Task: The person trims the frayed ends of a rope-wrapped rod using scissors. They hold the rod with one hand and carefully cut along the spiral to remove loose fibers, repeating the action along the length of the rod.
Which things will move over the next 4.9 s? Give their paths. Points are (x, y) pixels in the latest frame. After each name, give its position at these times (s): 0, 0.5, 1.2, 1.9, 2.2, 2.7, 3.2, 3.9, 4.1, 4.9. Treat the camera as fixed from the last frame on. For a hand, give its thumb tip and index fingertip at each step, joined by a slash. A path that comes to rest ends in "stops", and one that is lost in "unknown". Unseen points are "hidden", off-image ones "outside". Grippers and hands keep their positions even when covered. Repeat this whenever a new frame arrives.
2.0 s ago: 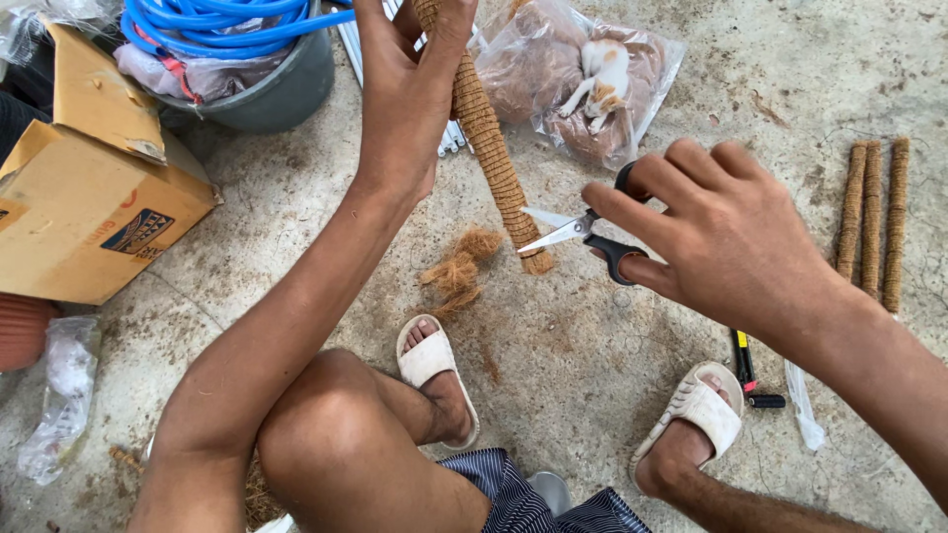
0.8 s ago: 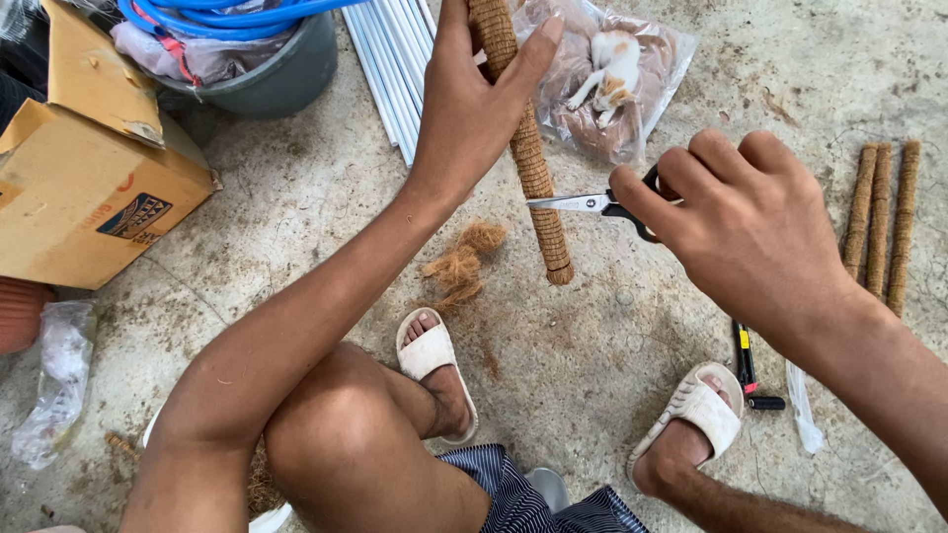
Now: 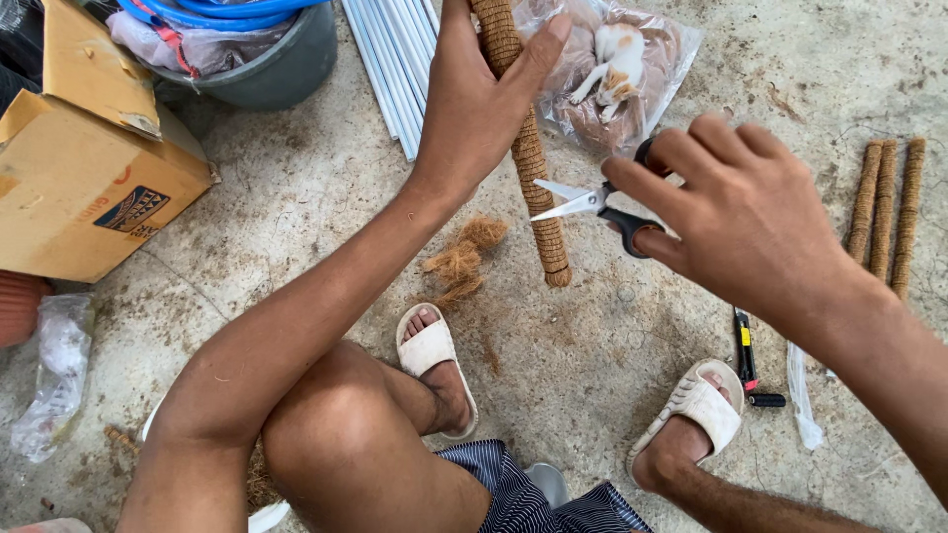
coir rope-wrapped rod: (526, 133) (531, 134) (533, 134) (548, 137) stops
black-handled scissors: (601, 200) (602, 221) (602, 206) (612, 169) (621, 164) (616, 168) (615, 170) (608, 181) (620, 168) (622, 170)
left hand: (556, 44)/(526, 9) (536, 24)/outside (536, 35)/(528, 0) (564, 61)/outside (571, 61)/outside (563, 62)/outside (554, 54)/outside (575, 74)/outside (567, 68)/outside (566, 66)/outside
right hand: (638, 231)/(619, 164) (647, 271)/(617, 180) (653, 234)/(622, 169) (650, 207)/(646, 139) (651, 192)/(651, 144) (646, 187)/(641, 143) (649, 214)/(638, 134) (656, 212)/(637, 157) (656, 207)/(646, 139) (653, 208)/(643, 152)

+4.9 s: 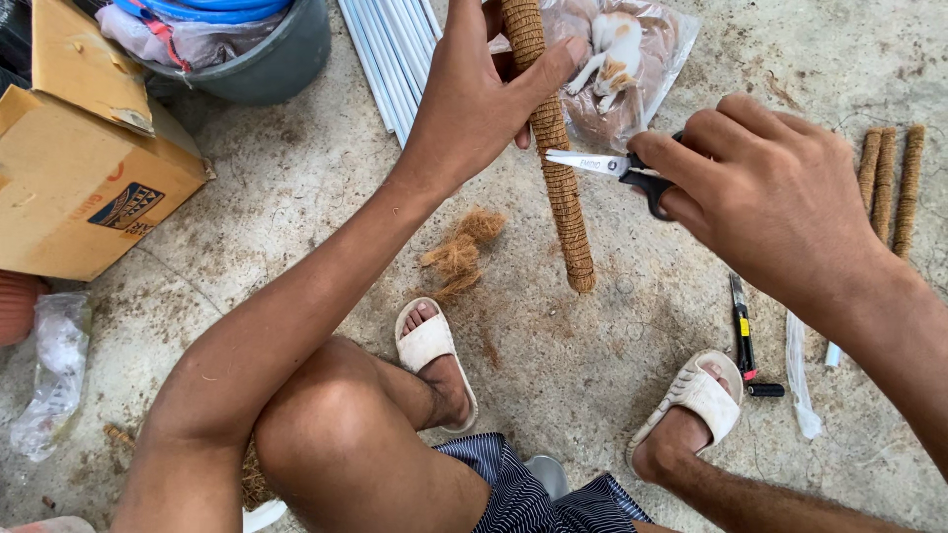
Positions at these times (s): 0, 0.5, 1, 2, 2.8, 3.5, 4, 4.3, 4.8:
coir rope-wrapped rod: (551, 136) (548, 131) (565, 136) (575, 148) (596, 149) (598, 143) (594, 142) (600, 145) (599, 148)
black-handled scissors: (624, 166) (627, 169) (633, 153) (646, 129) (667, 112) (700, 79) (694, 87) (702, 72) (688, 92)
left hand: (567, 61)/outside (570, 63)/outside (556, 50)/outside (562, 55)/outside (601, 160)/(588, 8) (602, 171)/(608, 23) (594, 172)/(606, 25) (599, 186)/(613, 37) (602, 189)/(615, 36)
right hand: (655, 204)/(645, 148) (678, 188)/(658, 143) (668, 196)/(670, 136) (682, 168)/(684, 113) (698, 139)/(709, 89) (716, 130)/(743, 73) (728, 118)/(744, 80) (733, 131)/(759, 64) (713, 136)/(734, 76)

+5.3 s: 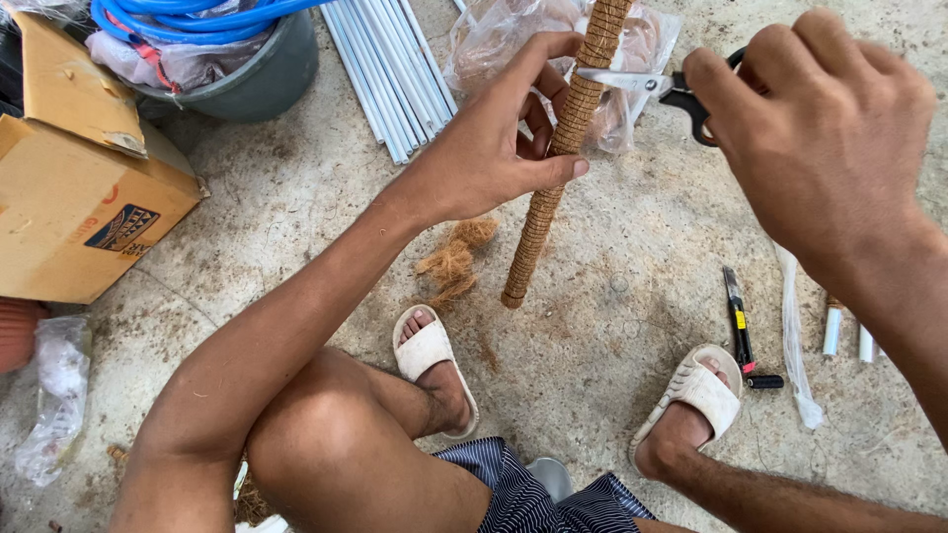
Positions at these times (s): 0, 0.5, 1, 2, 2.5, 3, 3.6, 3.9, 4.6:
coir rope-wrapped rod: (569, 136) (565, 136) (567, 136) (578, 128) (574, 132) (573, 131) (624, 135) (609, 132) (589, 135)
black-handled scissors: (662, 86) (666, 84) (670, 74) (750, 29) (755, 30) (757, 29) (806, 1) (740, 4) outside
left hand: (585, 166)/(580, 49) (584, 168)/(576, 84) (590, 170)/(579, 97) (583, 192)/(575, 123) (575, 196)/(566, 119) (581, 193)/(575, 110) (565, 237)/(611, 137) (592, 195)/(607, 155) (584, 184)/(608, 131)
right hand: (712, 112)/(718, 78) (702, 114)/(710, 76) (696, 122)/(723, 73) (776, 67)/(800, 14) (768, 62)/(799, 12) (757, 55)/(793, 11) outside/(753, 18) (691, 41)/(690, 8) (784, 39)/outside

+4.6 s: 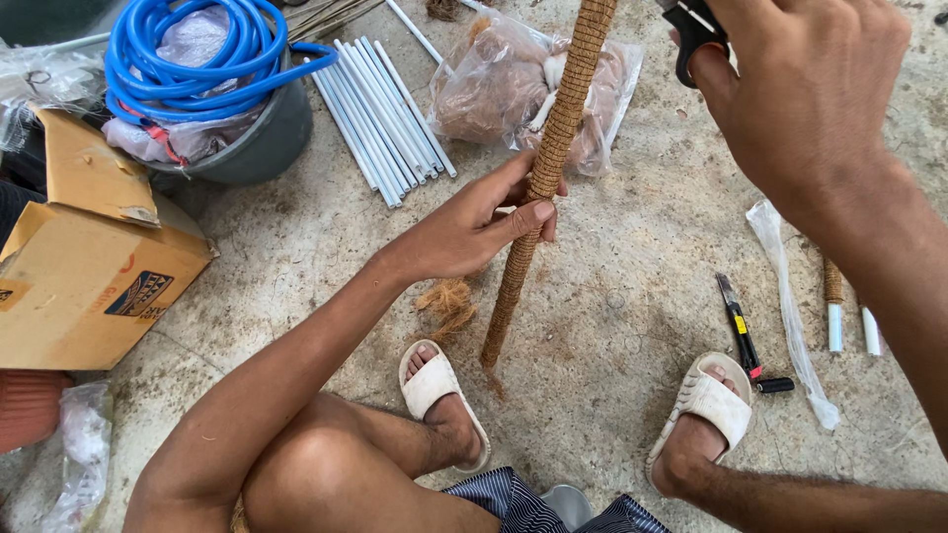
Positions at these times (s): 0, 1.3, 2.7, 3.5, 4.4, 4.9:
coir rope-wrapped rod: (548, 163) (540, 167) (525, 173) (515, 174) stops
black-handled scissors: (684, 15) (655, 21) (611, 64) (612, 69) (616, 69) (630, 44)
left hand: (549, 208)/(567, 157) (544, 201)/(559, 163) (540, 180)/(550, 157) (544, 180)/(529, 129) (545, 186)/(525, 142) (542, 179)/(523, 124)
right hand: (711, 58)/(717, 12) (683, 72)/(702, 19) (641, 108)/(654, 59) (648, 101)/(657, 61) (648, 101)/(660, 64) (650, 109)/(672, 43)

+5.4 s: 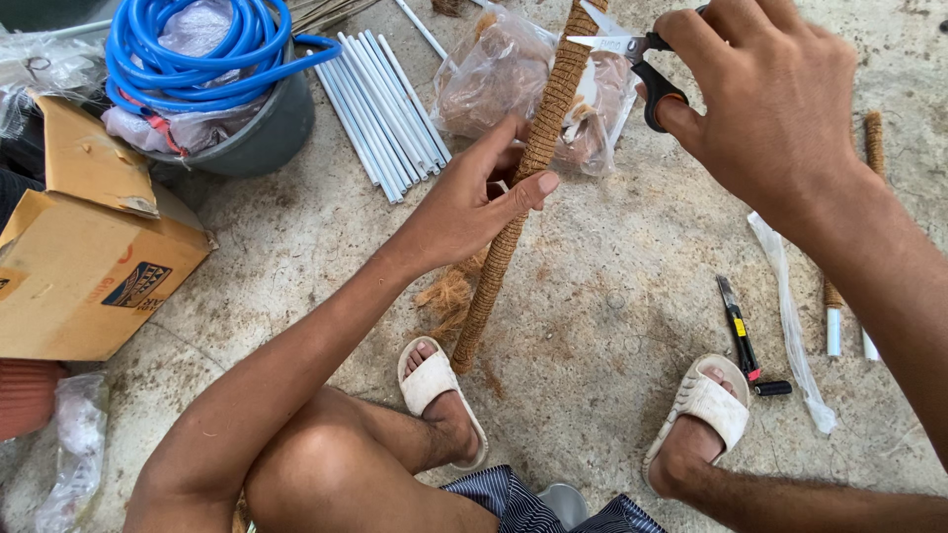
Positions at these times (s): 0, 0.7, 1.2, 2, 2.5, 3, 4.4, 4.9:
black-handled scissors: (637, 46) (611, 81) (606, 87) (613, 74) (609, 82) (620, 73) (608, 88) (603, 97)
left hand: (549, 185)/(539, 133) (554, 189)/(539, 119) (559, 195)/(539, 117) (556, 186)/(540, 114) (559, 193)/(549, 113) (558, 195)/(545, 116) (554, 174)/(542, 104) (557, 176)/(543, 100)
right hand: (661, 94)/(680, 45) (641, 128)/(649, 58) (634, 128)/(640, 73) (633, 126)/(649, 72) (638, 125)/(642, 66) (646, 109)/(655, 69) (635, 146)/(645, 75) (634, 136)/(638, 81)

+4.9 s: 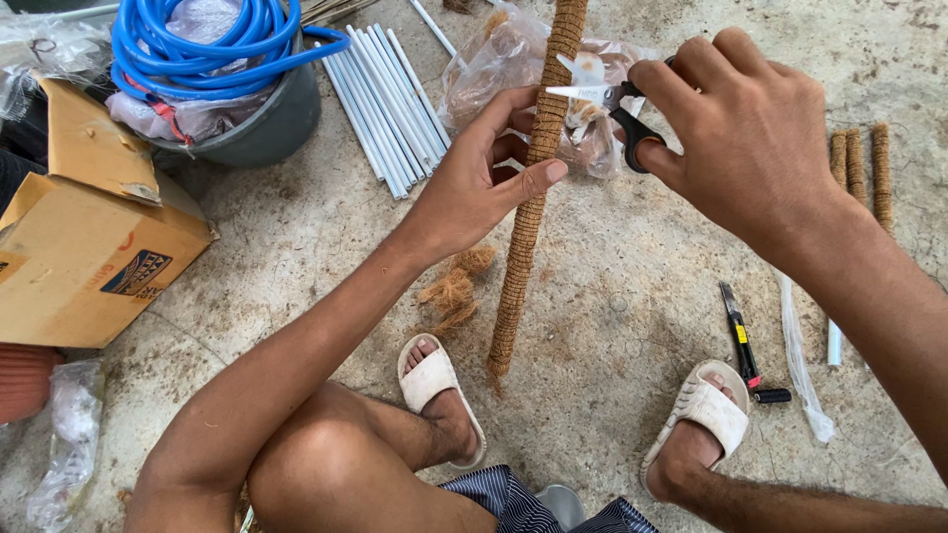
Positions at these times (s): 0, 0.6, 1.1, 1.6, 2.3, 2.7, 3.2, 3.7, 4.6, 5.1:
right hand: (643, 136)/(650, 81) (645, 133)/(646, 81) (640, 145)/(647, 76) (638, 141)/(641, 82) (642, 128)/(644, 76) (649, 128)/(644, 79) (654, 123)/(651, 76) (648, 122)/(645, 75) (641, 124)/(644, 79) (650, 105)/(659, 72)

